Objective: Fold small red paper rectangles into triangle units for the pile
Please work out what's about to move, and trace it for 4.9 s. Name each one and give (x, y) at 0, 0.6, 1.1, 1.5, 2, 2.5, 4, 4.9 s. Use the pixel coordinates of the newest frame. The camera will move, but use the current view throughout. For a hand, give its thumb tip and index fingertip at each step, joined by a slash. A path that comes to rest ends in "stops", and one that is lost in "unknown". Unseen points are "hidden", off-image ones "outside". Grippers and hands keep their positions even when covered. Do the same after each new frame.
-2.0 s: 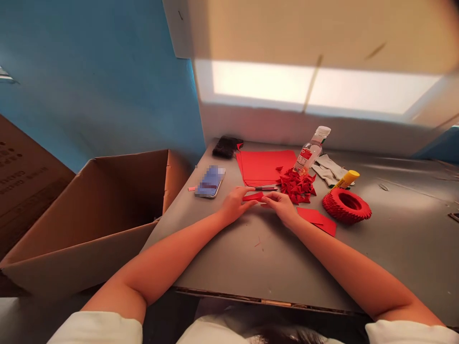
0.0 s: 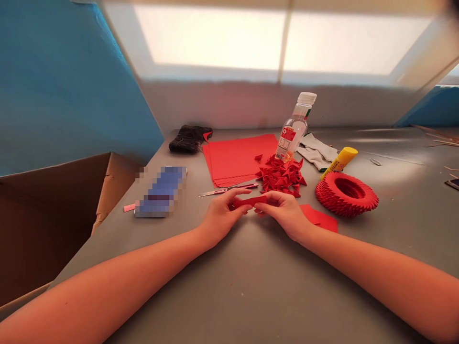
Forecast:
left hand: (251, 207)/(251, 193) (251, 207)/(252, 194) (252, 206)/(251, 195) (252, 206)/(250, 195) (244, 196)/(239, 182) (251, 203)/(245, 185) (246, 207)/(250, 188) (251, 209)/(254, 198)
right hand: (256, 204)/(257, 204) (256, 208)/(254, 189) (259, 204)/(259, 185) (259, 206)/(259, 182) (263, 203)/(258, 201) (263, 208)/(251, 202) (257, 205)/(256, 201) (259, 205)/(256, 205)

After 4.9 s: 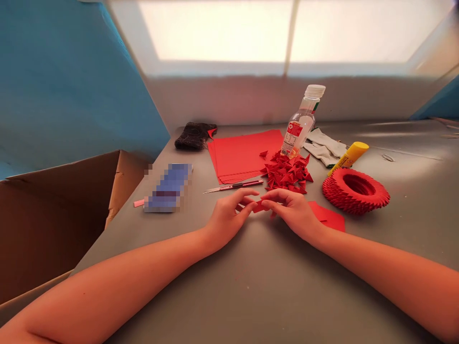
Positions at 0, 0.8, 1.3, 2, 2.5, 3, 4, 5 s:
small red paper rectangle: (260, 205) (258, 202) (261, 208) (252, 213) (254, 211) (258, 214) (262, 209) (264, 209)
left hand: (256, 205)/(259, 195) (259, 201)/(259, 194) (261, 208)/(262, 192) (256, 201)/(253, 186) (256, 204)/(252, 185) (257, 208)/(257, 191) (252, 214)/(262, 212) (256, 215)/(262, 215)
right hand: (264, 201)/(262, 201) (264, 204)/(264, 206) (265, 206)/(262, 204) (265, 212)/(258, 213) (262, 209)/(259, 206) (262, 210)/(262, 213) (266, 201)/(264, 206) (265, 201)/(261, 207)

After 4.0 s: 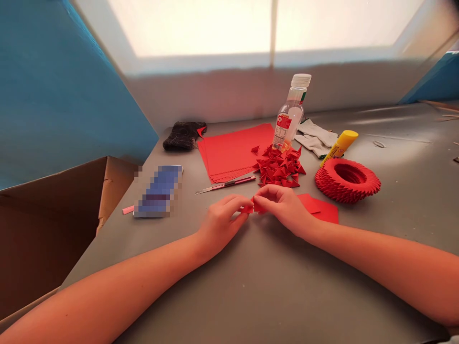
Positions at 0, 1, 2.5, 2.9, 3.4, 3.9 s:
left hand: (244, 212)/(253, 209) (248, 213)/(254, 212) (253, 205)/(254, 210) (252, 204)/(255, 208) (251, 201)/(253, 204) (252, 205)/(255, 211)

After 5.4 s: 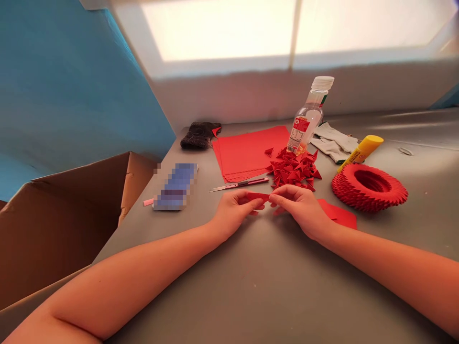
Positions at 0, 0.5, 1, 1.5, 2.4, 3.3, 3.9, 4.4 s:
small red paper rectangle: (258, 198) (259, 198) (260, 199) (258, 199) (255, 200) (264, 213) stops
left hand: (265, 200)/(265, 199) (266, 201)/(266, 200) (266, 202)/(265, 199) (267, 203)/(264, 198) (263, 200)/(260, 187) (273, 215)/(270, 192) (263, 206)/(267, 189) (259, 212)/(271, 191)
right hand: (272, 195)/(270, 198) (269, 198)/(268, 201) (270, 196)/(268, 202) (269, 200)/(266, 201) (268, 202)/(267, 199) (269, 204)/(265, 206) (268, 204)/(262, 206) (265, 209)/(266, 214)

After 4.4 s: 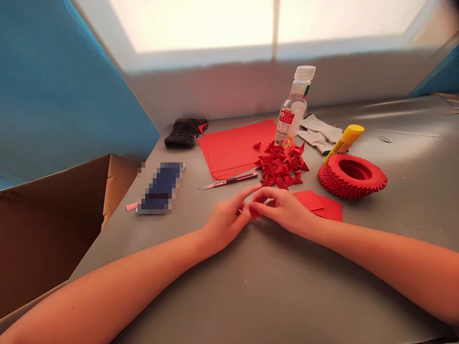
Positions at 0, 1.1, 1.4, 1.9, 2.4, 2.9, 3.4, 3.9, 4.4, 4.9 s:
small red paper rectangle: (254, 210) (248, 199) (250, 197) (252, 198) (248, 201) (250, 195) (255, 194) (254, 196) (255, 204) (267, 178)
left hand: (247, 208)/(259, 186) (250, 194)/(250, 181) (251, 196)/(253, 196) (253, 200)/(253, 200) (253, 199)/(255, 200) (251, 198)/(254, 191) (251, 200)/(253, 195) (250, 201)/(249, 193) (250, 211)/(253, 213) (249, 206)/(251, 195)
right hand: (253, 204)/(255, 210) (257, 192)/(256, 196) (256, 196)/(254, 197) (255, 199)/(253, 199) (257, 202)/(250, 207) (257, 194)/(255, 192) (258, 196)/(253, 189) (257, 199)/(250, 191) (256, 206)/(255, 211) (272, 177)/(268, 183)

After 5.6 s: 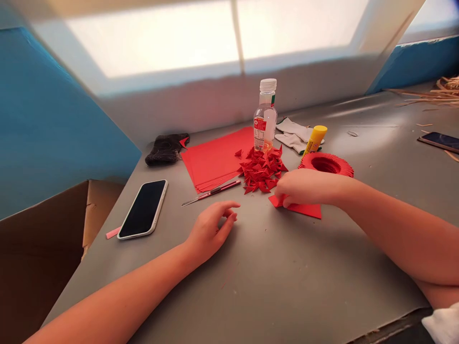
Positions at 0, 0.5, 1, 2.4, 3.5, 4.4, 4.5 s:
small red paper rectangle: (277, 201) (276, 199) (235, 209) (233, 206) (237, 206) (234, 202) (233, 202)
left hand: (232, 216)/(238, 207) (235, 218)/(240, 213) (238, 215)/(240, 211) (236, 211)/(235, 198) (237, 210)/(238, 204) (233, 206)/(235, 200) (231, 205)/(233, 198)
right hand: (288, 203)/(292, 205) (287, 199)/(286, 202) (243, 219)/(242, 217) (241, 207)/(240, 197) (241, 208)/(239, 197) (251, 202)/(240, 182) (253, 193)/(245, 174)

